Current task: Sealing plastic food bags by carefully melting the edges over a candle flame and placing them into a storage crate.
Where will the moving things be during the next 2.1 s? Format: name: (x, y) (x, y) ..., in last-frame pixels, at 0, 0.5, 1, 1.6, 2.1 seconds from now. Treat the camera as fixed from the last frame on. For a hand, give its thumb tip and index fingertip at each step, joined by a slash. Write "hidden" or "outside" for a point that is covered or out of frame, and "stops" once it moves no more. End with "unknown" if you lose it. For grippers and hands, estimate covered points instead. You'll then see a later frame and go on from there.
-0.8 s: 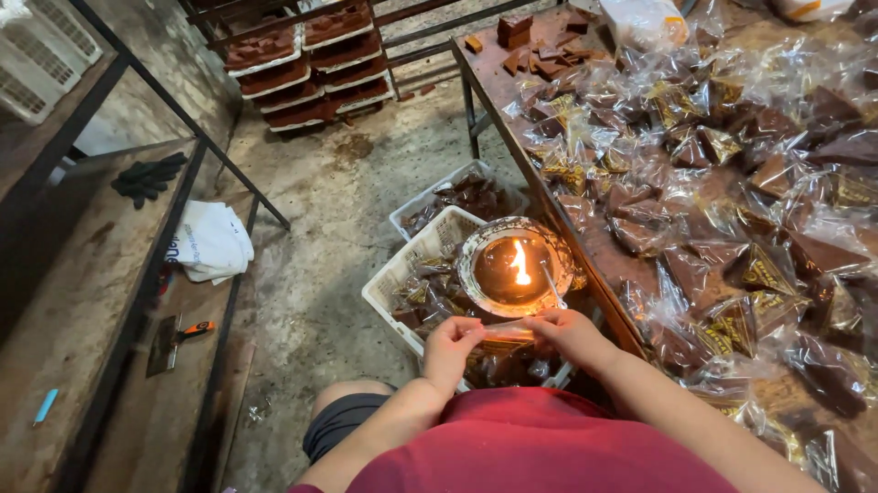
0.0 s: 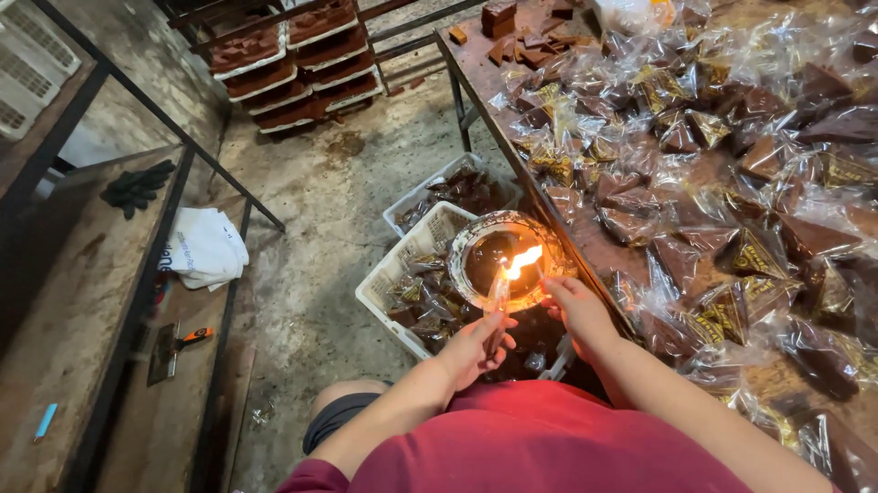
clear plastic bag of brown food: (497, 307) (495, 334) hidden hidden hidden
clear plastic bag of brown food: (674, 264) (674, 264) (671, 261) (667, 258) (576, 256)
left hand: (499, 311)/(514, 323) (495, 336)/(483, 312) (450, 323)/(427, 308) (477, 349)/(480, 340) (476, 342)/(471, 313)
right hand: (544, 278)/(542, 283) (502, 323)/(513, 335) (627, 260)/(649, 238) (654, 268)/(686, 240) (566, 281)/(570, 283)

